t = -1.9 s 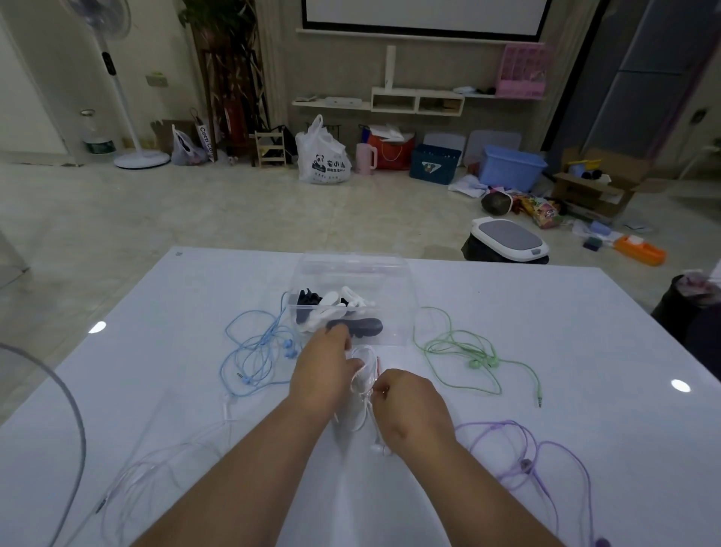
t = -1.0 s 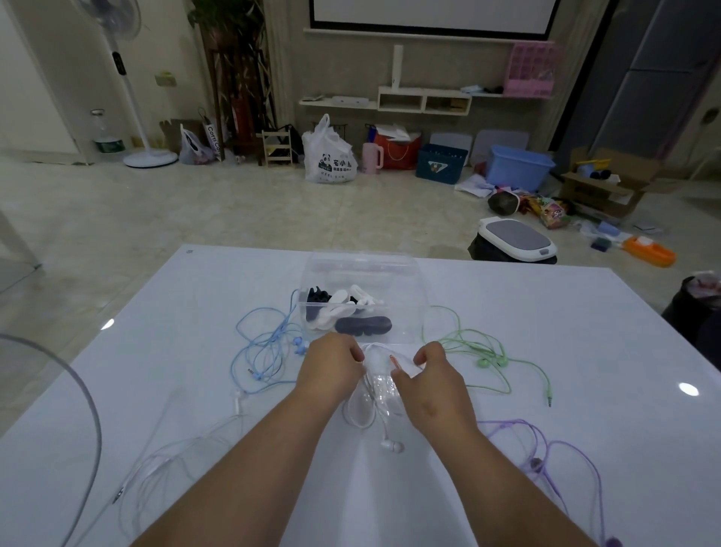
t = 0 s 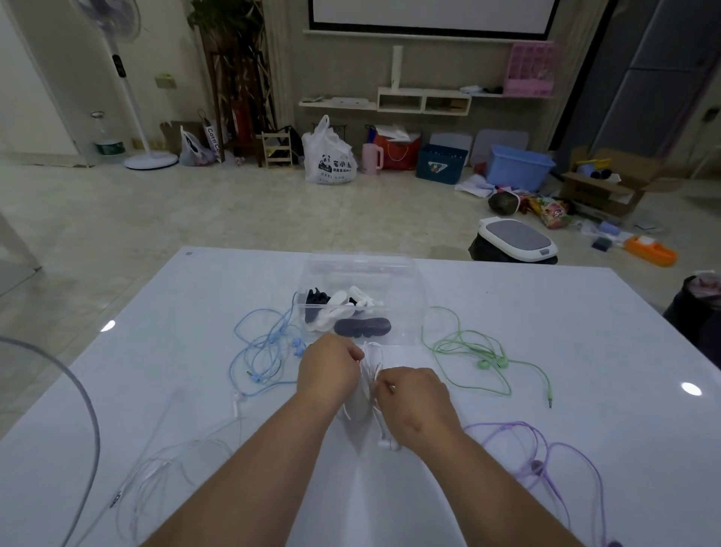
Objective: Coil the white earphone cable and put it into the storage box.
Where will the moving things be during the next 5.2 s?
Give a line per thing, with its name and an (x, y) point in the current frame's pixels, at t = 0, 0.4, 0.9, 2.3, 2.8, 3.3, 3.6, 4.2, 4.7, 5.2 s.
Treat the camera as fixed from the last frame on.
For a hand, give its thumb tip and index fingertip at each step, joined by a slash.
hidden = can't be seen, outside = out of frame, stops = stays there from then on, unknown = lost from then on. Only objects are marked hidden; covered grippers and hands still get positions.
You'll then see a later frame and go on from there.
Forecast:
white earphones: (370, 389) (373, 394) (369, 391) (327, 422) stops
white earphones: (164, 474) (164, 474) (164, 474) (164, 474) (164, 474) (207, 484) (203, 483) (236, 422) (241, 403) (243, 408)
left hand: (347, 357)/(363, 348) (355, 362)/(359, 355) (344, 362)/(358, 355) (323, 351)/(328, 347) (216, 400)/(237, 376) (182, 448)/(175, 430) (184, 433)/(176, 436) (228, 350)/(203, 378) (208, 316)/(203, 346) (214, 324)/(210, 352)
right hand: (383, 379)/(388, 402) (395, 382)/(393, 378) (395, 372)/(381, 371) (374, 368)/(361, 350) (278, 413)/(285, 388) (235, 457)/(259, 419) (231, 454)/(258, 418) (260, 397)/(260, 414) (303, 382)/(287, 393) (326, 349)/(302, 352)

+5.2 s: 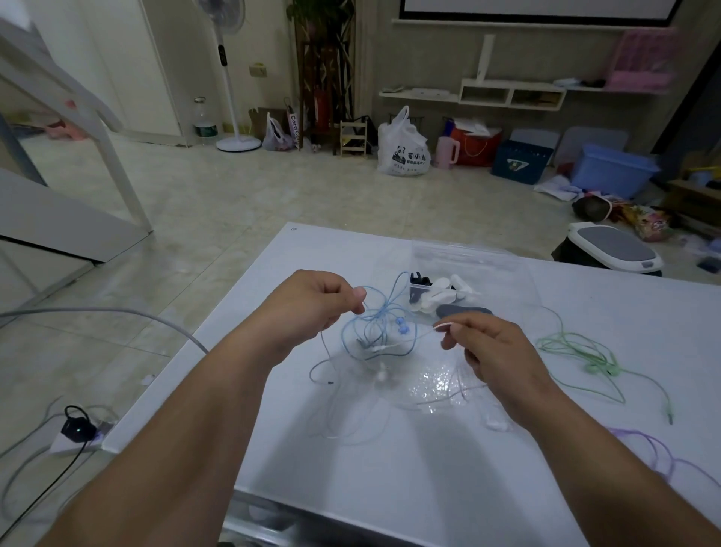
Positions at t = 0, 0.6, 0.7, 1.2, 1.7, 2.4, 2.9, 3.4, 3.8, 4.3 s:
white earphones: (381, 367) (417, 347) (423, 346) (433, 356) (423, 364) (444, 342) (452, 344) (454, 329) hidden hidden
left hand: (365, 289)/(361, 313) (339, 287)/(325, 305) (334, 299)/(317, 307) (338, 340)/(328, 335) (403, 360)/(413, 347) (352, 253)/(366, 266) (390, 288)/(386, 287) (385, 282)/(383, 286) (337, 240)/(337, 260) (291, 236)/(298, 250)
right hand: (455, 326)/(435, 325) (533, 323)/(538, 335) (532, 323)/(534, 336) (486, 307)/(475, 324) (450, 306)/(433, 317) (486, 294)/(467, 326) (470, 310)/(467, 330) (428, 333)/(415, 322) (403, 342)/(408, 365) (428, 314)/(424, 334)

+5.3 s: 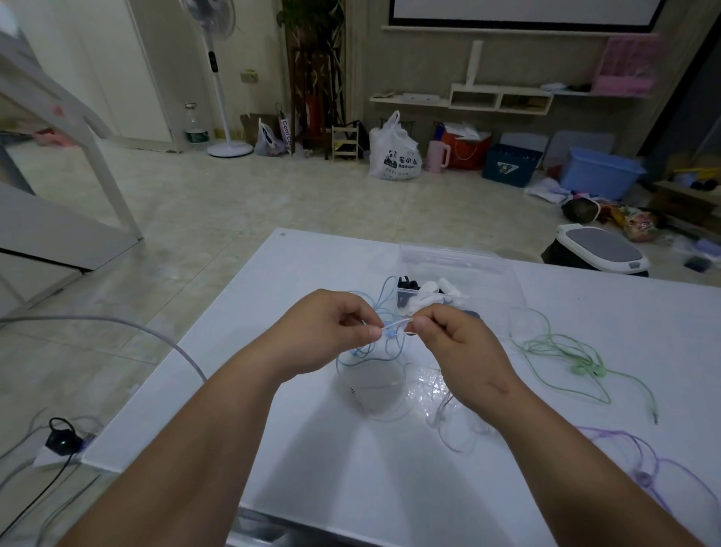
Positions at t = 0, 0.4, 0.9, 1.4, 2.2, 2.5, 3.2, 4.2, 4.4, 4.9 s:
white earphones: (397, 355) (376, 333) (384, 358) (380, 346) (390, 369) (396, 361) (384, 350) (373, 312) (377, 295) (376, 293)
left hand: (380, 327)/(382, 330) (299, 268)/(303, 282) (350, 344)/(372, 318) (356, 287)/(361, 299) (378, 332)/(386, 272) (387, 322)/(397, 315) (338, 288)/(348, 299) (320, 253)/(317, 267) (320, 240)/(316, 270) (330, 301)/(346, 308)
right hand: (417, 316)/(406, 330) (425, 311)/(411, 330) (411, 322)/(401, 341) (414, 314)/(403, 331) (412, 320)/(403, 337) (411, 321)/(400, 337) (427, 307)/(414, 324) (427, 314)/(426, 343) (437, 317)/(446, 338) (431, 303)/(420, 325)

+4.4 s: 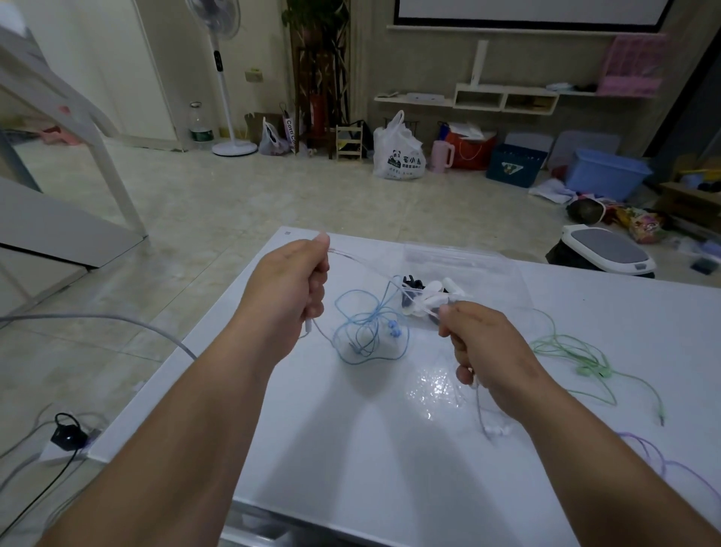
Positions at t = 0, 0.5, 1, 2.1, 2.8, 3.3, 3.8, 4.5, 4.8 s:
white earphones: (383, 293) (382, 292) (386, 349) (368, 389) (381, 325) (405, 314) (389, 325) (384, 317) (363, 321)
left hand: (326, 238)/(322, 268) (336, 299)/(351, 306) (394, 309)/(397, 313) (387, 346)/(405, 289) (352, 283)/(347, 294) (365, 307)/(363, 323) (360, 304)/(365, 315) (367, 272)/(371, 281) (312, 255)/(317, 267)
right hand: (443, 316)/(452, 337) (437, 302)/(425, 324) (425, 311)/(416, 330) (423, 313)/(406, 324) (422, 332)/(415, 352) (494, 280)/(479, 299) (461, 310)/(445, 317) (370, 348)/(370, 350) (387, 354)/(392, 374)

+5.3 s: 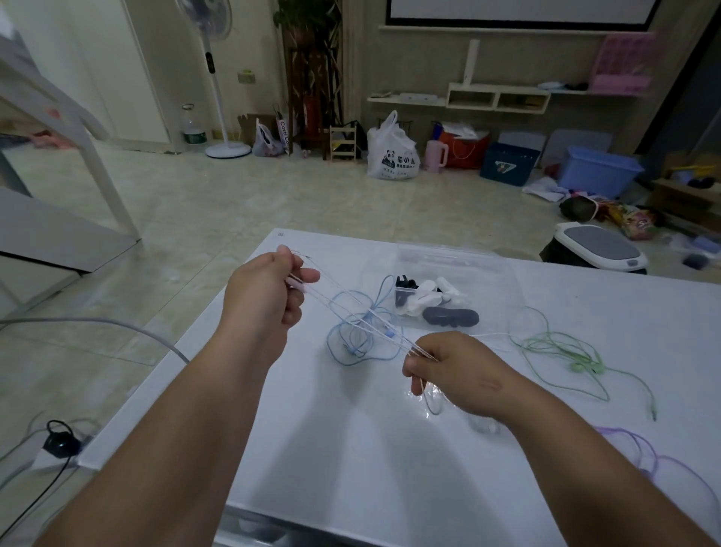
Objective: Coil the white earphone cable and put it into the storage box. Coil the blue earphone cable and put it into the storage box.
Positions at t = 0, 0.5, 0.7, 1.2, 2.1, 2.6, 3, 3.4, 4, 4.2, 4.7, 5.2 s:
white earphones: (360, 318) (353, 314) (355, 312) (356, 340) (404, 321) (421, 317) (450, 328) (437, 346) (457, 348) (464, 348) (457, 345) (450, 357)
left hand: (286, 250)/(298, 264) (281, 250)/(294, 252) (259, 235)/(305, 236) (296, 255)/(324, 264) (391, 301)/(391, 322) (384, 307)/(387, 302) (412, 311)/(420, 307) (423, 322)/(433, 322) (435, 327)/(446, 327) (435, 347)/(444, 349) (433, 345)/(441, 355) (413, 302)/(426, 301)
right hand: (408, 357)/(408, 378) (403, 347)/(418, 377) (395, 343)/(408, 372) (392, 357)/(394, 386) (421, 308)/(418, 310) (457, 305)/(464, 330) (464, 339)/(459, 352) (437, 373)/(432, 382) (461, 375)/(449, 373) (461, 367)/(455, 367) (457, 353)/(456, 352) (455, 343)/(445, 338)

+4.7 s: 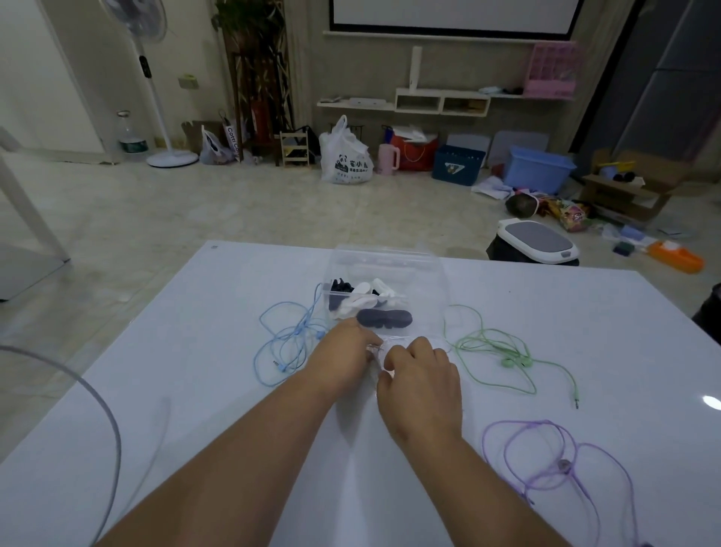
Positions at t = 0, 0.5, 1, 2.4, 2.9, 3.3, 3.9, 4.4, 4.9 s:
white earphones: (381, 354) (338, 372) (282, 396) stops
blue earphones: (288, 338) (288, 338) (281, 336) (232, 345) (203, 335) (213, 346) (212, 351) (213, 385) (235, 360)
left hand: (367, 354)/(375, 364) (339, 312)/(354, 309) (281, 353)/(290, 322) (245, 326)/(257, 330) (153, 233)/(170, 238) (207, 246)/(224, 253) (232, 264)/(236, 258) (287, 302)/(303, 283) (183, 251)/(195, 269)
right hand: (386, 361)/(388, 360) (382, 351)/(374, 347) (316, 366)/(300, 337) (336, 292)/(326, 297) (372, 281)/(356, 313) (344, 305)/(334, 310) (315, 300)/(300, 321) (307, 313)/(297, 335) (320, 303)/(308, 323)

